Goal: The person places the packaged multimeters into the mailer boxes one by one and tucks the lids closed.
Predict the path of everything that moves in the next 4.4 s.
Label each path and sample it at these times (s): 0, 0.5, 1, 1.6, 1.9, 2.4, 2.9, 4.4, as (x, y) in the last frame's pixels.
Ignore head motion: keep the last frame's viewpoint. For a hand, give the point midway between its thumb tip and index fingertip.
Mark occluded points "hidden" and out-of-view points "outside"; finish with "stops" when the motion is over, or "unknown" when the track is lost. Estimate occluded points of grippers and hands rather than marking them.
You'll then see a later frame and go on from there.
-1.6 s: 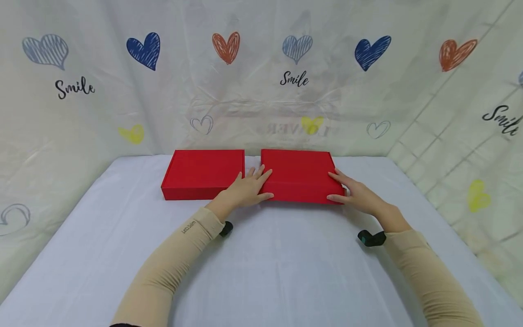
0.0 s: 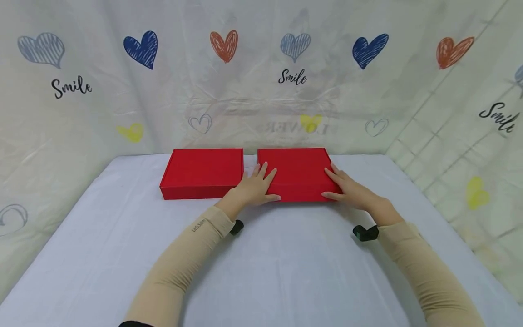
right hand: (332, 182) (331, 181) (331, 181) (335, 182) (344, 185) (351, 189) (351, 192) (352, 194)

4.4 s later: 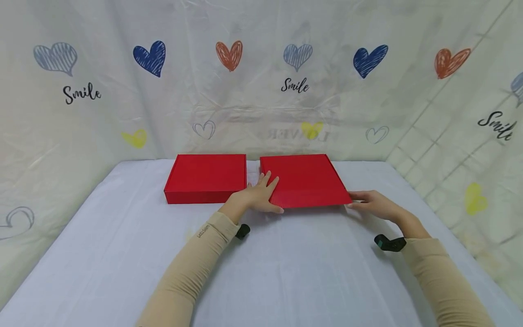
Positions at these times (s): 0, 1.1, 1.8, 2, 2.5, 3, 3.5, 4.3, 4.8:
right hand: (353, 199) (354, 202) (344, 183) (337, 182) (332, 185) stops

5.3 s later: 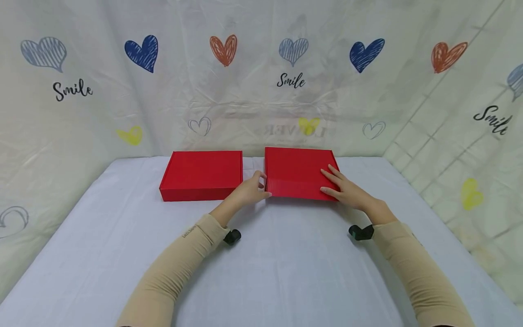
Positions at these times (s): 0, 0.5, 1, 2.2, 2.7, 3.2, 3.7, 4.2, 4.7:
left hand: (276, 187) (286, 176) (295, 181) (292, 183) (291, 181) (291, 181) (291, 180) (288, 181) (288, 182)

